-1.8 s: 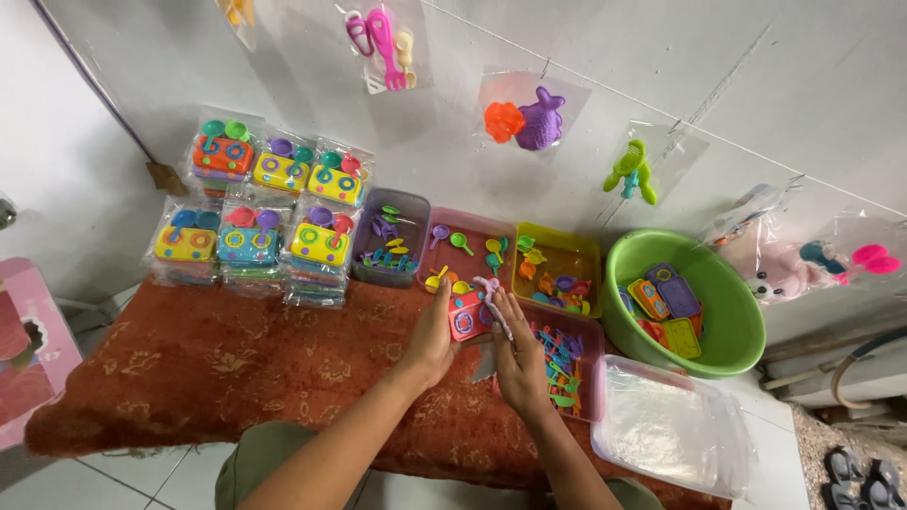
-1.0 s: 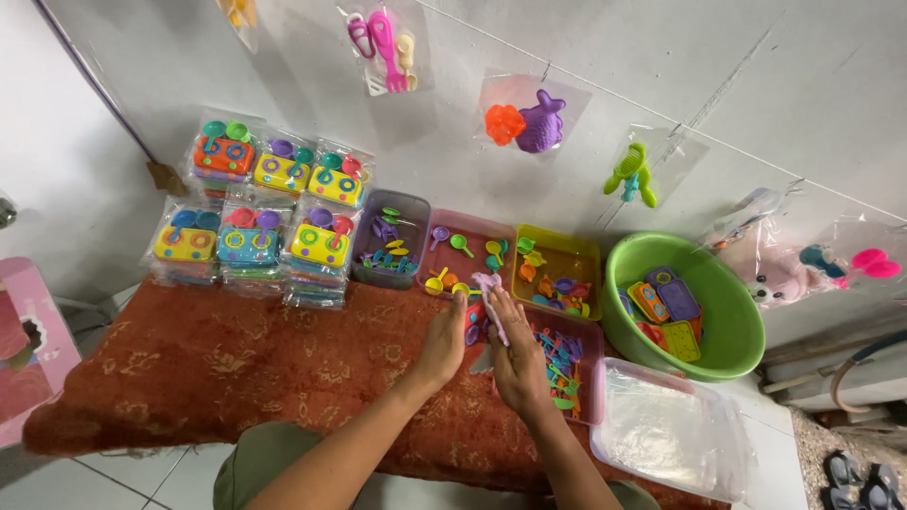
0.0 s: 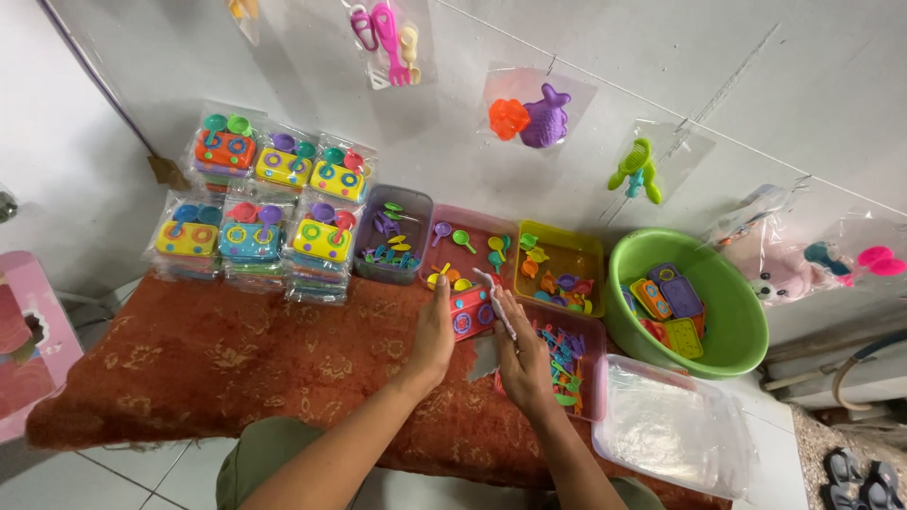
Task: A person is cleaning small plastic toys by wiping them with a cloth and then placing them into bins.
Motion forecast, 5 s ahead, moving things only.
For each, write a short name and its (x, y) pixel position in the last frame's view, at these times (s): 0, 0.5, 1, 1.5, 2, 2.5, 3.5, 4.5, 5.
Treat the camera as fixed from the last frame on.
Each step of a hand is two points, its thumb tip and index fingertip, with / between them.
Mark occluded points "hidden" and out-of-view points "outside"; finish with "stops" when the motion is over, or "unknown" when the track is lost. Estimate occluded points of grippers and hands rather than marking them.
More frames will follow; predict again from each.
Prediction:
red toy stove: (471, 313) (474, 319) (453, 302) (450, 298) (462, 304) (453, 296) (463, 317) (451, 315) (459, 327)
grey and lilac cloth: (497, 305) (500, 304) (482, 314) (467, 310) (476, 318) (477, 330) (481, 289) (471, 298) (473, 299)
left hand: (442, 280)/(469, 303) (451, 273)/(485, 288) (411, 272)/(447, 275) (428, 293)/(449, 279) (446, 295)/(469, 281) (426, 281)/(445, 270) (448, 287)/(465, 289) (429, 280)/(456, 284) (436, 284)/(457, 283)
right hand: (500, 322)/(492, 288) (505, 317)/(496, 284) (483, 332)/(478, 296) (464, 350)/(460, 312) (474, 330)/(462, 300) (492, 320)/(469, 301) (477, 328)/(472, 298) (470, 334)/(461, 303) (471, 333)/(461, 301)

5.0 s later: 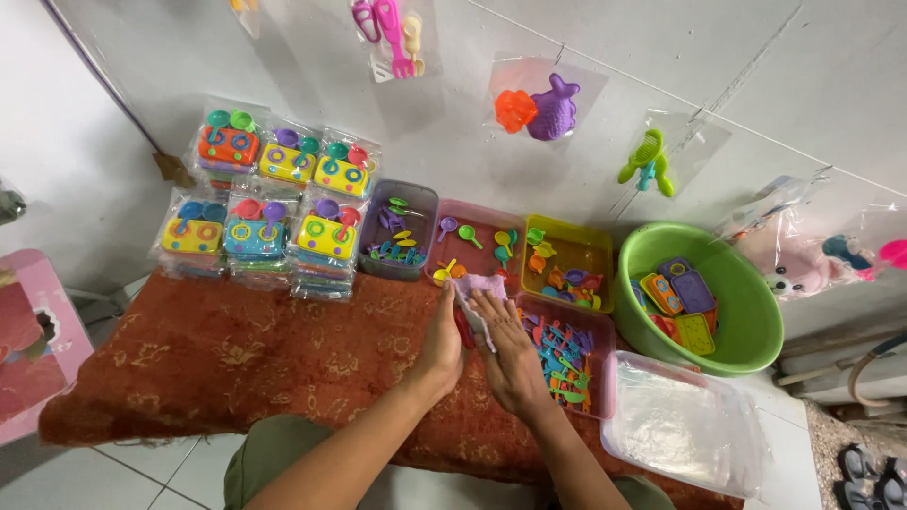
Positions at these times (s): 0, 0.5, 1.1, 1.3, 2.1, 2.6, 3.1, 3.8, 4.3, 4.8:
red toy stove: (463, 327) (468, 320) (475, 310) (486, 329) (480, 353) (480, 361) (480, 371) stops
grey and lilac cloth: (478, 299) (479, 302) (495, 297) (501, 298) (558, 337) (514, 337) (480, 296) (466, 284) (483, 281) (480, 295)
small orange toy cup: (537, 262) (537, 262) (537, 262) (537, 262) (537, 262) (537, 262) (537, 262) (563, 276) (513, 267) (496, 285)
left hand: (440, 283)/(462, 282) (453, 276)/(459, 282) (449, 285)/(468, 275) (470, 296)/(491, 295) (463, 327)/(465, 320) (474, 294)/(505, 316) (488, 283)/(479, 296) (460, 255)/(449, 279) (445, 246)/(492, 252) (491, 283)/(487, 275)
right hand: (476, 333)/(465, 301) (463, 344)/(451, 315) (499, 322)/(494, 292) (505, 317)/(500, 286) (588, 303)/(570, 317) (562, 302)/(542, 317) (607, 285)/(607, 284) (565, 279)/(564, 278) (517, 286)/(521, 279) (505, 303)/(517, 273)

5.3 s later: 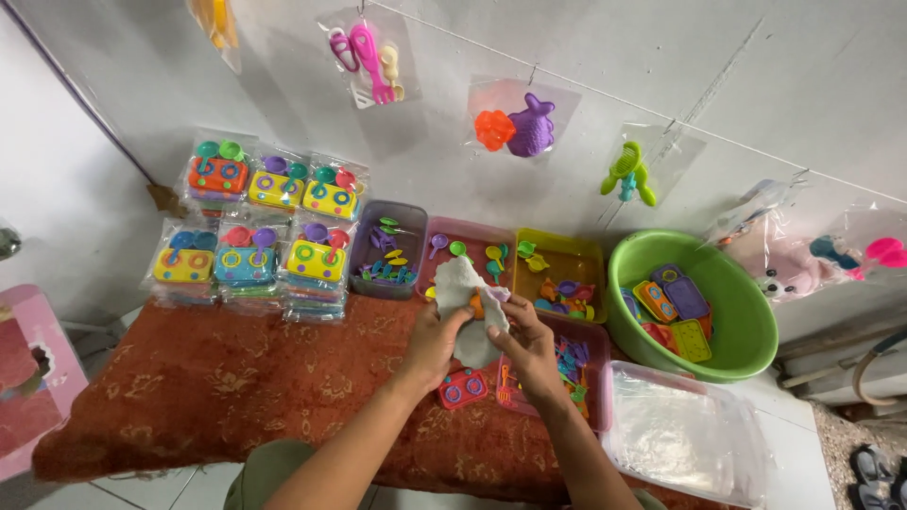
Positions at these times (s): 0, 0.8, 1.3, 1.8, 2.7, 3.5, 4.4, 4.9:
grey and lilac cloth: (468, 309) (496, 318) (479, 308) (484, 305) (486, 312) (476, 308) (478, 306) (479, 323)
small orange toy cup: (476, 305) hidden hidden (476, 301) hidden hidden (494, 316) (498, 313)
left hand: (476, 305)/(469, 305) (489, 325)/(492, 310) (479, 311)/(474, 291) (464, 298)/(465, 291) (484, 325)/(483, 306) (474, 307)/(470, 307) (480, 326)/(482, 301) (484, 333)/(484, 314)
right hand: (489, 328)/(491, 307) (507, 307)/(491, 300) (485, 322)/(484, 315) (507, 313)/(490, 313) (477, 339)/(482, 323) (493, 322)/(502, 306) (494, 337)/(500, 314) (494, 334)/(501, 298)

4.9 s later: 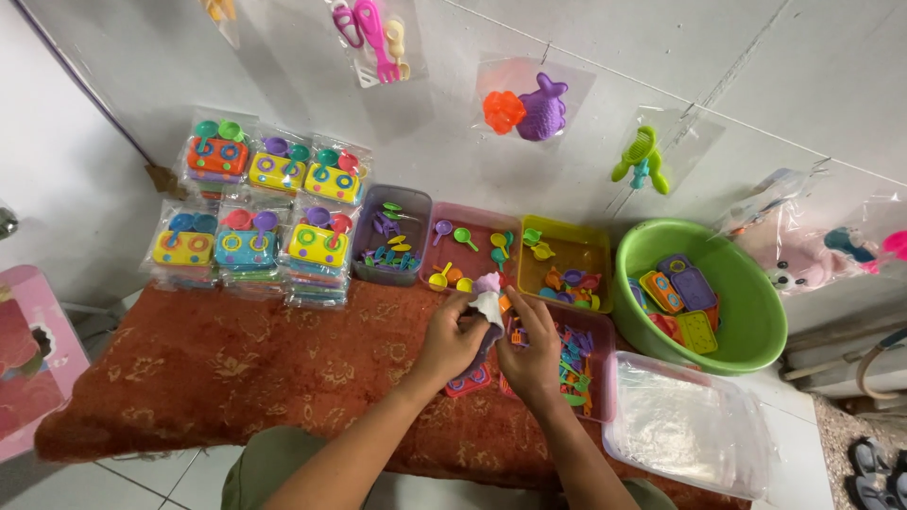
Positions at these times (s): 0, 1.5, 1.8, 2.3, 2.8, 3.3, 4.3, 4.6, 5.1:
grey and lilac cloth: (485, 312) (479, 314) (481, 328) (480, 332) (479, 336) (484, 330) (494, 325) (490, 317) (494, 313)
left hand: (489, 322)/(490, 303) (480, 313)/(482, 318) (484, 314)/(491, 321) (492, 316)/(496, 324) (485, 308)/(493, 326) (491, 312)/(494, 317) (494, 308)/(501, 307) (474, 280)/(496, 278) (503, 307)/(478, 264)
right hand: (500, 323)/(508, 287) (493, 322)/(505, 296) (498, 326)/(495, 301) (496, 325)/(496, 298) (494, 328)/(498, 299) (499, 325)/(505, 295) (514, 314)/(516, 298) (506, 315)/(513, 293) (519, 313)/(514, 301)

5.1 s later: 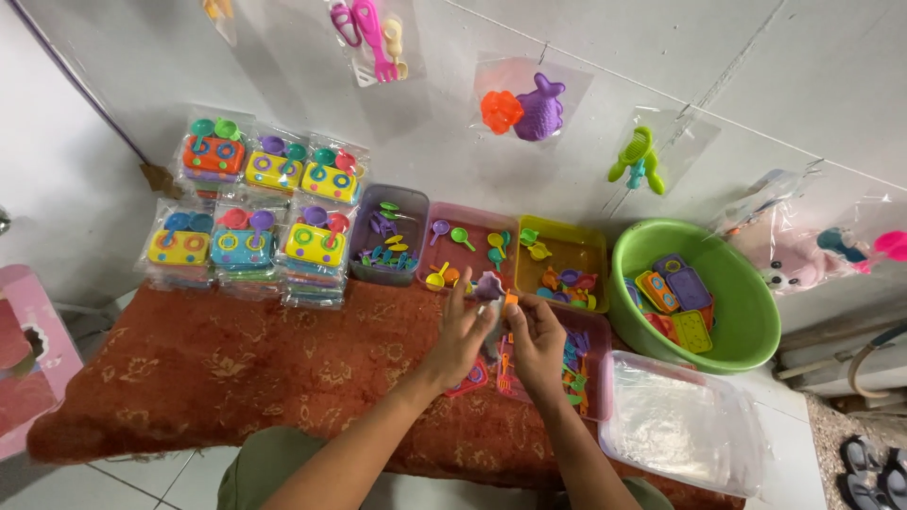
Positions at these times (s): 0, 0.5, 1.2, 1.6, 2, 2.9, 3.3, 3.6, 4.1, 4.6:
grey and lilac cloth: (490, 310) (493, 304) (494, 307) (496, 284) (484, 327) (491, 341) (496, 327) (495, 340) (491, 324) (498, 330)
small orange toy cup: (510, 300) (516, 302) (515, 300) (512, 301) (496, 306) (488, 321) (493, 304) (486, 297) (478, 288) (471, 281)
left hand: (499, 303)/(474, 261) (503, 324)/(497, 316) (512, 324)/(506, 309) (479, 281)/(491, 271) (522, 318)/(509, 312) (497, 343)/(487, 326) (495, 330)/(497, 294) (490, 313)/(492, 285) (481, 292)/(488, 296) (470, 297)/(466, 260)
right hand: (515, 310)/(510, 299) (516, 312)/(520, 290) (522, 303)/(518, 293) (504, 310)/(516, 289) (492, 316)/(504, 296) (503, 317)/(495, 327) (498, 308)/(503, 312) (490, 317)/(489, 308) (486, 339)/(476, 317) (514, 306)/(526, 300)

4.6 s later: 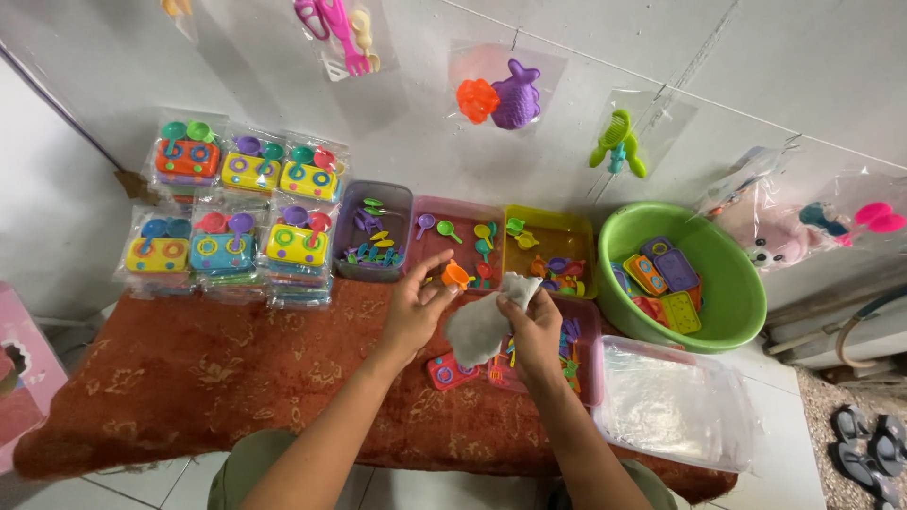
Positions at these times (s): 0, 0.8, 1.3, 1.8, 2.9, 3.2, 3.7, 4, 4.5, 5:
grey and lilac cloth: (485, 322) (480, 295) (482, 306) (495, 295) (492, 329) (483, 316) (470, 300) (468, 294) (470, 294) (481, 312)
small orange toy cup: (455, 273) (465, 291) (471, 294) (463, 285) (477, 310) (468, 298) (460, 297) (455, 296) (452, 295) (467, 293)
left hand: (454, 290)/(449, 253) (471, 306)/(472, 297) (470, 299)/(468, 285) (467, 294)/(453, 276) (483, 328)/(489, 294) (469, 314)/(477, 281) (468, 317)/(470, 286) (462, 316)/(461, 277) (461, 310)/(460, 270) (480, 308)/(467, 281)
right hand: (500, 297)/(512, 290) (488, 310)/(485, 283) (483, 304)/(488, 296) (508, 300)/(512, 298) (498, 302)/(506, 298) (482, 309)/(496, 293) (472, 310)/(472, 298) (468, 314)/(466, 300) (483, 309)/(474, 298) (510, 295)/(497, 290)

